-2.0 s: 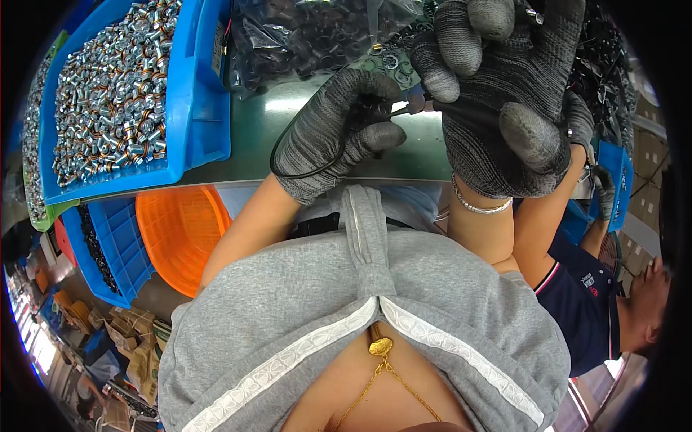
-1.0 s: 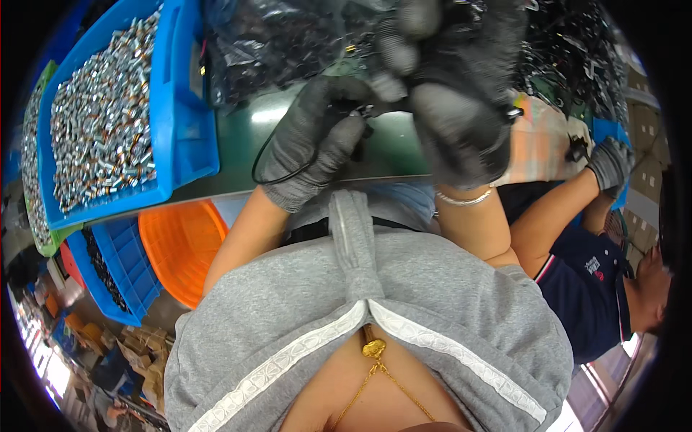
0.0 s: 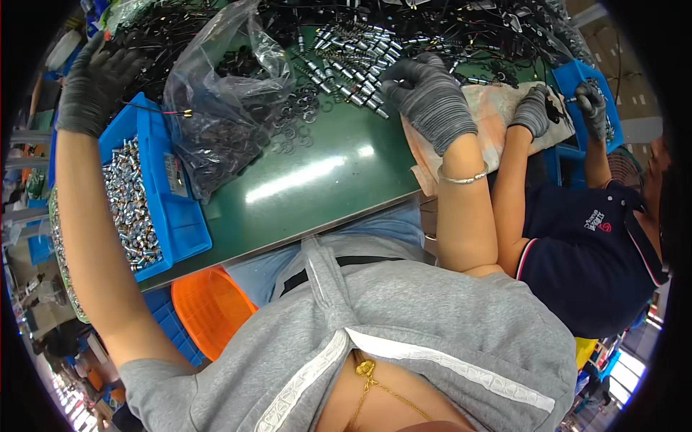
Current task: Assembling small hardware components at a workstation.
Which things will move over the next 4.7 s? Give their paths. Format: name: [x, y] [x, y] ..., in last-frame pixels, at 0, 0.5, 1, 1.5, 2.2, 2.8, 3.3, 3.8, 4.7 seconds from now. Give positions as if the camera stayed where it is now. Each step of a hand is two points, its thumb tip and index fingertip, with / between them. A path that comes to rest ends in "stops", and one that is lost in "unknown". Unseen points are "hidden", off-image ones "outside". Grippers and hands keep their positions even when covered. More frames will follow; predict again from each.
black-handled pliers: [402, 83] [362, 87] [405, 72] [401, 87] [301, 183] [338, 204] [330, 131] [298, 129] [296, 135]
black lever housing with cable: hidden hidden outside [116, 258] [286, 213] [305, 213] [246, 207] [226, 202] [224, 204]
metal pin with spring: hidden hidden hidden hidden hidden [306, 210] [235, 197] [214, 190] [213, 190]
left hand: [98, 59]/[112, 51] [284, 27]/[287, 3] [267, 21]/outside [137, 316]/[102, 213] [288, 221]/[284, 170] [314, 220]/[313, 184] [254, 240]/[251, 172] [236, 208]/[231, 174] [244, 198]/[225, 174]
right hand: [389, 88]/[390, 75] [356, 97]/[364, 79] [384, 68]/[392, 70] [385, 62]/[383, 61] [274, 207]/[275, 174] [312, 213]/[316, 184] [298, 119]/[296, 63] [279, 106]/[296, 43] [280, 119]/[290, 56]

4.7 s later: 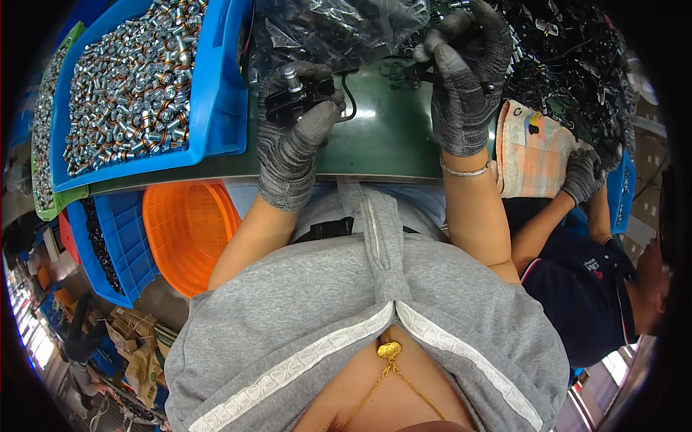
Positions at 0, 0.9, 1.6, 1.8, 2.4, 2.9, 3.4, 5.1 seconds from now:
black-handled pliers: [443, 73] [459, 93] [444, 83] [447, 79] [442, 84] [394, 97] [398, 114] [539, 70]
black lever housing with cable: [299, 103] [356, 132] [354, 132] [355, 131] [358, 129] [348, 127] [349, 127] [383, 138]
metal pin with spring: [292, 80] [376, 119] [365, 121] [368, 121] [368, 123] [359, 122] hidden [390, 129]
left hand: [337, 107]/[315, 68] [391, 151]/[370, 99] [393, 146]/[365, 98] [394, 149]/[370, 104] [395, 146]/[373, 100] [386, 132]/[349, 91] [384, 126]/[340, 90] [417, 149]/[399, 110]
right hand: [442, 49]/[482, 5] [540, 60]/[547, 6] [534, 54]/[541, 13] [538, 59]/[541, 23] [537, 77]/[537, 57] [536, 101]/[533, 96] [552, 129]/[548, 132] unknown

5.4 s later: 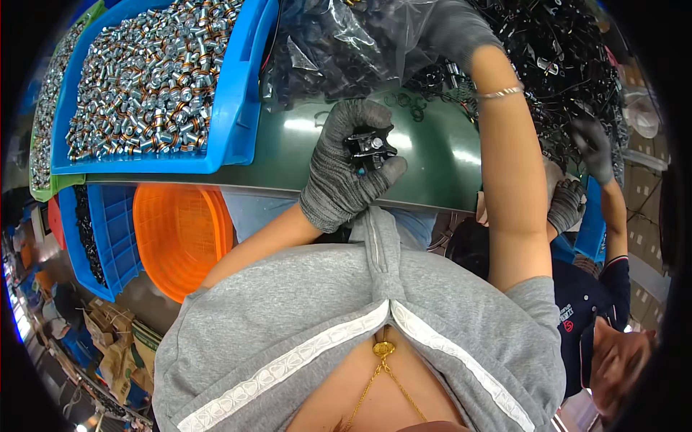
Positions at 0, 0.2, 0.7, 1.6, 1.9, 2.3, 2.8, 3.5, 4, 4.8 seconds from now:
black-handled pliers: hidden hidden hidden [425, 155] [429, 160] [423, 169] [467, 161] [455, 158] [457, 162] hidden
black lever housing with cable: [370, 148] [370, 153] [375, 162] [367, 154] [364, 152] [361, 148] [374, 155] [382, 175] [382, 184] hidden
metal pin with spring: [375, 143] [377, 146] [383, 159] hidden hidden hidden hidden hidden hidden hidden
small black plastic cap: hidden hidden hidden [378, 150] [369, 143] [363, 142] [378, 148] hidden hidden hidden
left hand: [399, 169]/[380, 122] [398, 171]/[383, 126] [398, 183]/[391, 141] [399, 175]/[385, 120] [403, 174]/[378, 114] [398, 161]/[375, 113] [402, 181]/[386, 124] [405, 185]/[391, 158] [405, 189]/[389, 169] unknown
right hand: [417, 28]/[415, 18] [375, 33]/[368, 23] [363, 27]/[354, 14] [379, 166]/[389, 139] [379, 158]/[389, 131] [376, 161]/[386, 137] [583, 177]/[597, 129] [556, 169]/[541, 62] [529, 135]/[524, 24] [511, 67]/[515, 59]

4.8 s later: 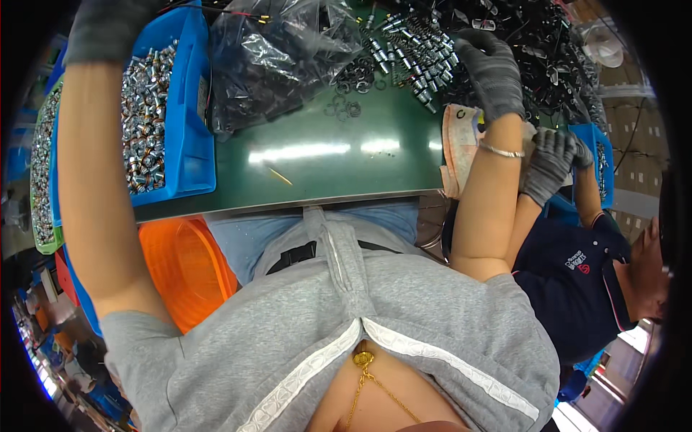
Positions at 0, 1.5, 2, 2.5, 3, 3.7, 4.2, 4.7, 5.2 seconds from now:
black-handled pliers: hidden [443, 108] [449, 121] [353, 122] [362, 167] [355, 141] [394, 92] [373, 90] [360, 89]
black lever housing with cable: hidden [320, 140] [304, 150] [310, 142] [295, 143] [302, 146] [299, 142] [297, 135] [299, 135]
metal pin with spring: hidden hidden [419, 105] [335, 181] [325, 164] [303, 126] [255, 146] [257, 131] [260, 134]
right hand: [456, 44]/[460, 35] [408, 111]/[408, 96] [415, 126]/[421, 111] [332, 135]/[347, 122] [339, 171]/[349, 151] [313, 123]/[312, 97] [420, 48]/[435, 17] [385, 50]/[406, 17] [364, 49]/[391, 23]

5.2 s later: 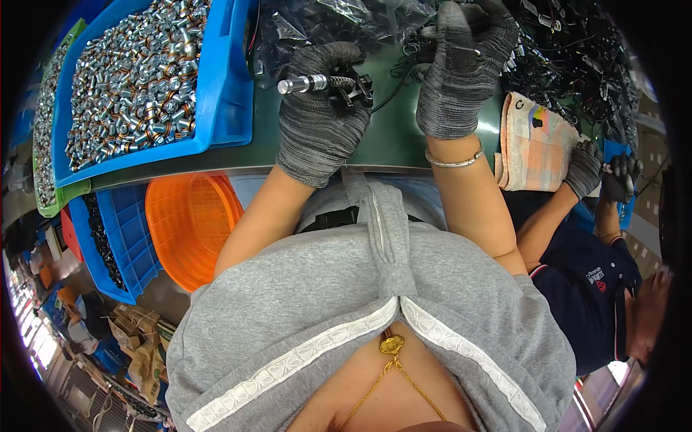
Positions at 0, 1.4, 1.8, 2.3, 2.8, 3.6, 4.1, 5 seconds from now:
black-handled pliers: [432, 52] [493, 75] [448, 95] [443, 97] [438, 89] [346, 65] [526, 46] hidden
black lever housing with cable: [351, 89] [371, 108] [378, 110] [384, 112] [386, 113] [389, 116] [384, 116] [371, 108]
metal pin with spring: [308, 83] [372, 102] [379, 105] [385, 107] [389, 106] [385, 107] [384, 107] [374, 105]
left hand: [361, 95]/[350, 53] [373, 115]/[364, 56] [379, 117]/[386, 62] [386, 116]/[391, 63] [386, 123]/[394, 67] [404, 126]/[408, 73] [388, 117]/[391, 82] [379, 124]/[378, 85]
right hand: [445, 12]/outside [540, 27]/outside [576, 63]/[602, 37] unknown

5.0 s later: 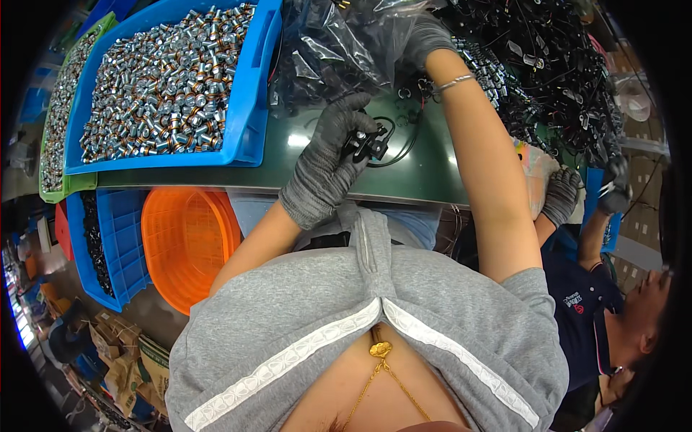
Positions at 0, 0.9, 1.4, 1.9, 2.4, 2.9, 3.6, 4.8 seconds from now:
black-handled pliers: hidden [422, 130] [420, 123] [411, 92] [428, 136] [432, 138] [424, 112] [455, 124]
black lever housing with cable: [368, 144] [370, 136] [376, 142] [370, 138] [380, 148] [382, 170] [373, 165] [380, 167]
left hand: [373, 158]/[375, 124] [396, 149]/[378, 105] [395, 161]/[377, 107] [392, 162]/[375, 109] [389, 172]/[389, 119] [391, 182]/[390, 154] [393, 189]/[381, 142] [396, 198]/[388, 147]
right hand: [386, 34]/[383, 20] [382, 126]/[396, 100] [386, 134]/[380, 110] [401, 105]/[404, 70] [505, 123]/[523, 65] [507, 132]/[505, 24] [473, 64]/[452, 3] [529, 84]/[520, 38]

